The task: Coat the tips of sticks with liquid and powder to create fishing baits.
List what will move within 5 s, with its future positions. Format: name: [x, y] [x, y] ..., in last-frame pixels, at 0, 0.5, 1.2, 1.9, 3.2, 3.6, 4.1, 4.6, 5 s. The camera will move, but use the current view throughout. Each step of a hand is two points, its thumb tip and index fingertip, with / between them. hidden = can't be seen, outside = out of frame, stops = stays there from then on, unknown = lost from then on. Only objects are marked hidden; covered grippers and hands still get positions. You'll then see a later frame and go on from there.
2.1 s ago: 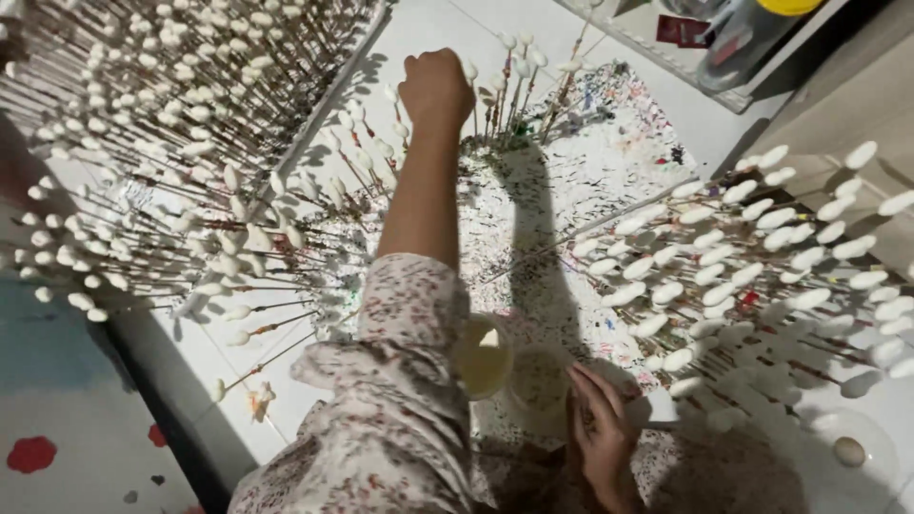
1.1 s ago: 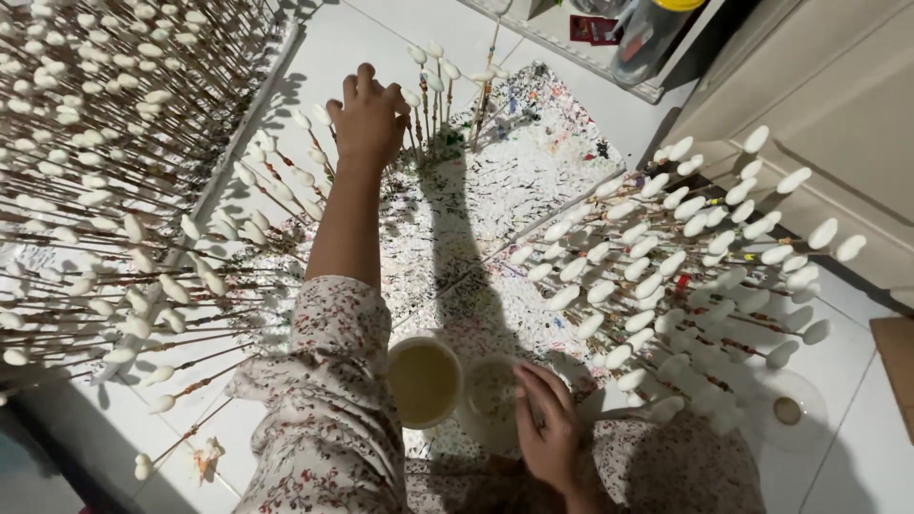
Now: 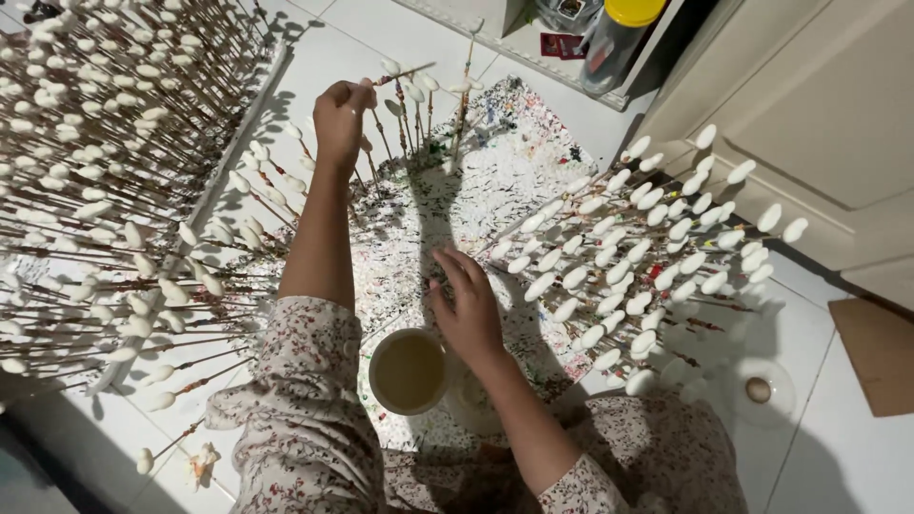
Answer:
white-tipped stick with yellow and blue band: [396, 77] [338, 162] [432, 410] [447, 416] hidden hidden [393, 399] [394, 412] [386, 415]
left hand: [365, 82]/[374, 101] [336, 191]/[319, 191] [447, 500]/[430, 487] [412, 443]/[432, 467] [401, 358]/[408, 362] [400, 359]/[403, 363] [364, 429]/[368, 429] [376, 439]/[379, 431] [372, 447]/[374, 439]
right hand: [434, 284]/[437, 254] [441, 300]/[435, 278] [458, 425]/[432, 423] [476, 446]/[475, 428] [510, 387]/[504, 368] stops

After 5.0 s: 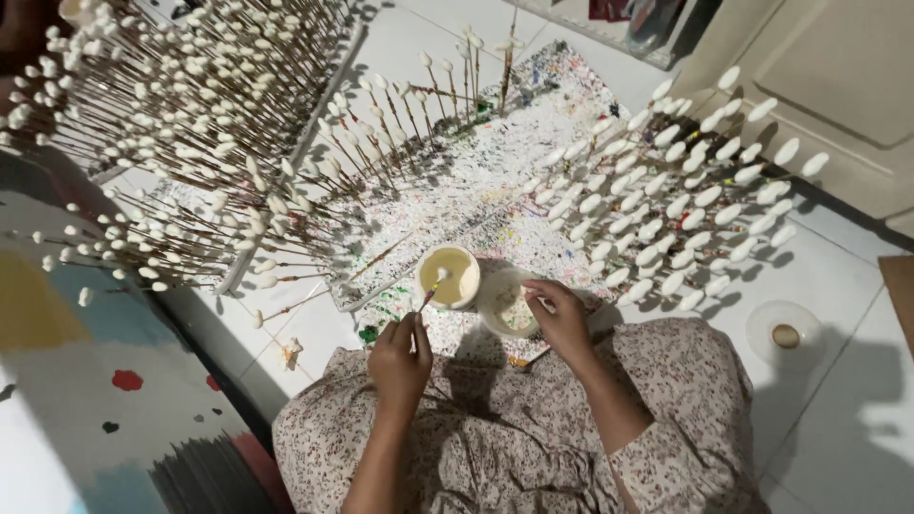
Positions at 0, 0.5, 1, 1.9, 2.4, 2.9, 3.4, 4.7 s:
white-tipped stick with yellow and blue band: [427, 297] [407, 299] [413, 300] [426, 302] [427, 302] [433, 299] [435, 299] hidden
left hand: [415, 319]/[416, 315] [394, 322]/[401, 316] [398, 321]/[404, 317] [414, 319]/[417, 319] [414, 321]/[417, 320] [417, 323]/[418, 314] [417, 324]/[419, 315] [500, 296]/[503, 299]
right hand: [529, 299]/[525, 287] [531, 300]/[527, 288] [530, 299]/[525, 287] [531, 303]/[526, 292] [531, 303]/[527, 290] [531, 301]/[526, 290] [533, 302]/[528, 290] [543, 321]/[543, 311]

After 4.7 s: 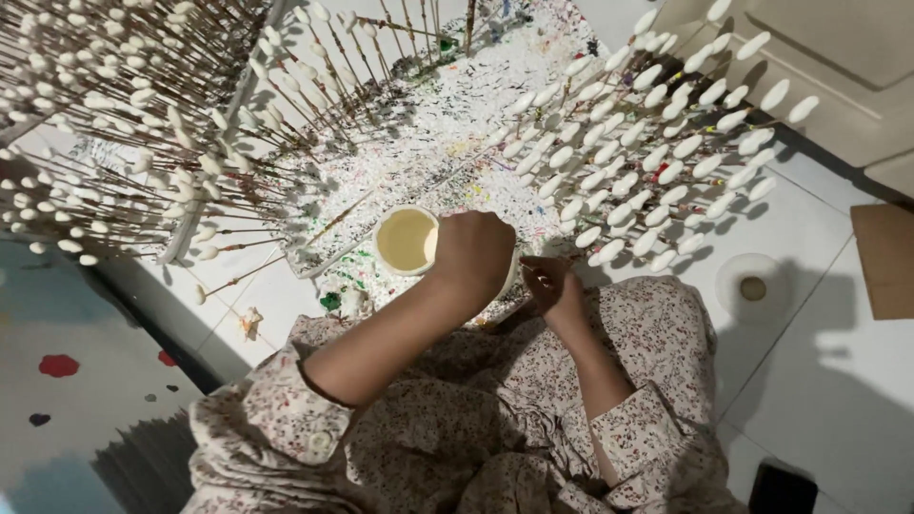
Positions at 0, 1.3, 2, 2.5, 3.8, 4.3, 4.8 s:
left hand: [480, 249]/[483, 253] [448, 300]/[448, 292] [469, 258]/[458, 249] [486, 260]/[486, 261] [477, 255]/[481, 264] [449, 298]/[449, 287] [458, 298]/[456, 287]

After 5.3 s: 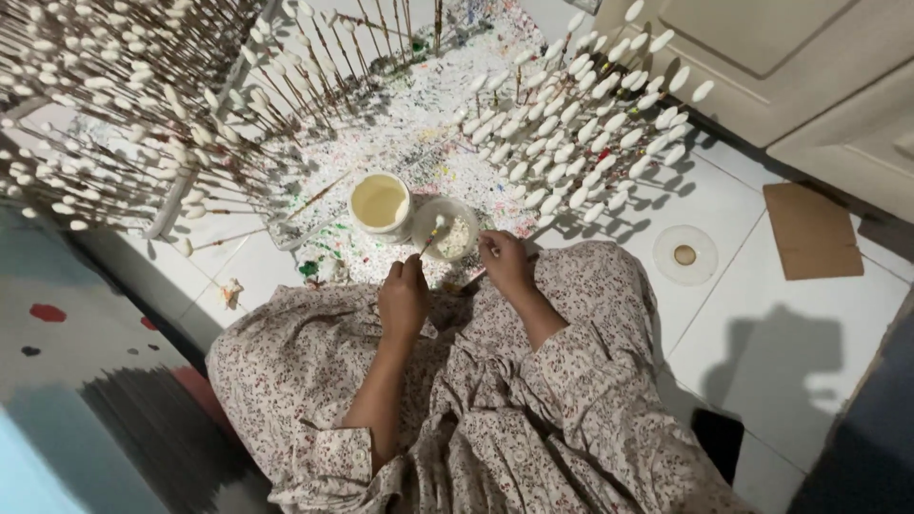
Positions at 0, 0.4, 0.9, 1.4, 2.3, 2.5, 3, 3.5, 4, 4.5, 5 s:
white-tipped stick with yellow and blue band: [426, 247] [427, 248] [419, 249] [424, 254] [435, 260] [439, 256] [522, 257] [551, 253] [545, 245] [544, 241] [545, 237]
left hand: [418, 266]/[416, 257] [418, 269]/[416, 261] [419, 273]/[415, 265] [419, 274]/[418, 266] [429, 282]/[430, 277] [427, 279]/[431, 274] [412, 267]/[414, 258] stops
right hand: [481, 246]/[480, 236] [482, 250]/[478, 244] [485, 264]/[481, 261] [485, 264]/[483, 260] [436, 260]/[437, 256] [440, 257]/[439, 255] [516, 245]/[513, 243] [546, 241]/[541, 238] [543, 235]/[537, 232] stops

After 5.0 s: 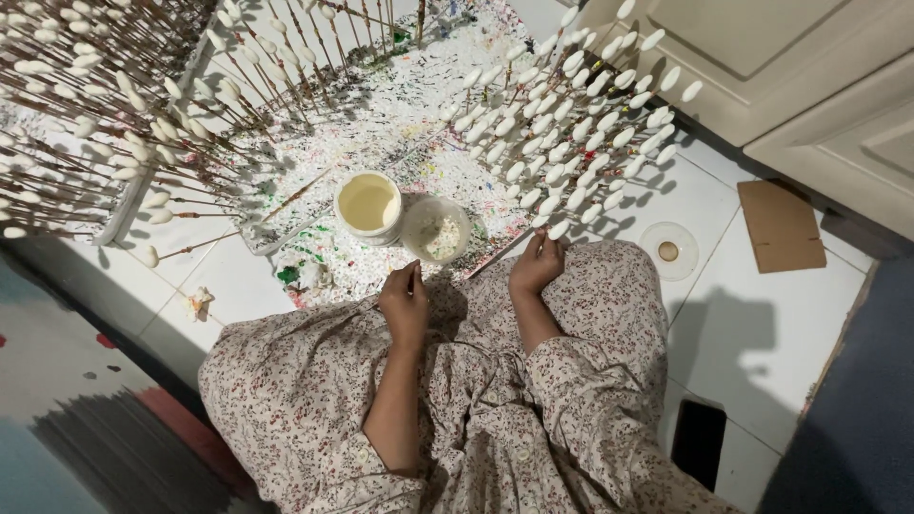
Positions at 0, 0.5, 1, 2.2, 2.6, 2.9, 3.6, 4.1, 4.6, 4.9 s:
white cup of yellow liquid: [368, 206] [368, 206] [368, 206] [368, 206] [368, 206] [368, 206] [374, 206] [367, 207] [348, 221] [334, 224]
clear plastic cup of white powder: [436, 231] [436, 231] [436, 231] [436, 231] [436, 231] [436, 231] [440, 232] [444, 235] [425, 242] [416, 250]
left hand: [413, 269]/[416, 264] [414, 269]/[416, 265] [414, 271]/[416, 266] [410, 282]/[404, 251] [401, 293]/[394, 256] [362, 273]/[365, 264] [359, 226]/[342, 204] [348, 231]/[332, 210] [329, 247]/[309, 225] [315, 252]/[293, 231]
right hand: [541, 232]/[537, 229] [542, 233]/[535, 232] [540, 233]/[530, 233] [506, 248]/[505, 240] [491, 249]/[491, 235] [496, 250]/[496, 235] [480, 245]/[485, 232] [484, 248]/[487, 234] [467, 251]/[468, 238] [457, 255]/[457, 241]

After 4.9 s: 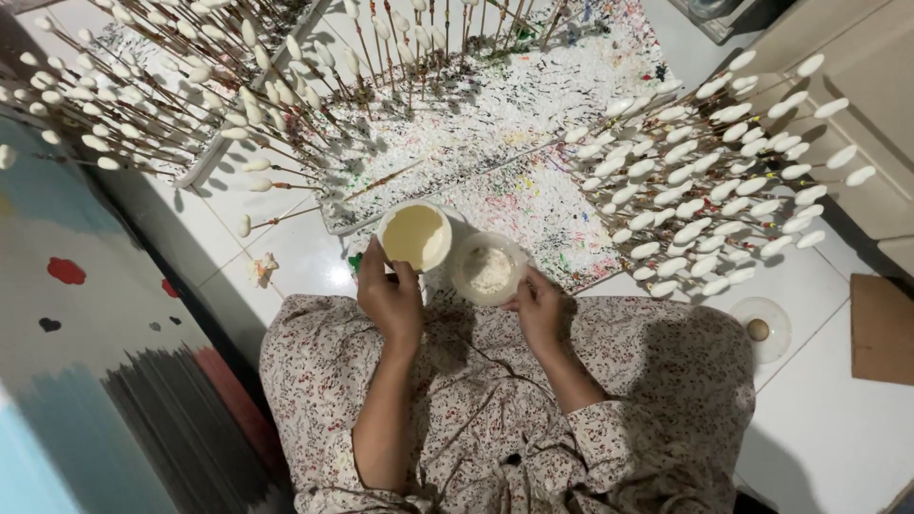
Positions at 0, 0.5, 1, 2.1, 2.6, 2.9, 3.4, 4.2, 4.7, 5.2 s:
white cup of yellow liquid: [416, 237] [426, 228] [433, 228] stops
white-tipped brown stick: [278, 218] [278, 218] [278, 218] [278, 218] [281, 217] [274, 232] [337, 273] hidden hidden hidden
left hand: [389, 259]/[370, 233] [402, 248]/[383, 222] [414, 249]/[395, 216] [303, 235]/[292, 229] [269, 221]/[265, 217] [263, 216]/[259, 211] [377, 244]/[375, 212] [417, 237]/[423, 245] [427, 230]/[430, 240] [422, 227]/[425, 232]
right hand: [528, 279]/[529, 262] [530, 282]/[529, 266] [527, 281]/[527, 265] [476, 245]/[476, 222] [465, 217]/[464, 195] [467, 216]/[466, 194] [527, 262]/[528, 239] [540, 277]/[541, 256] stops

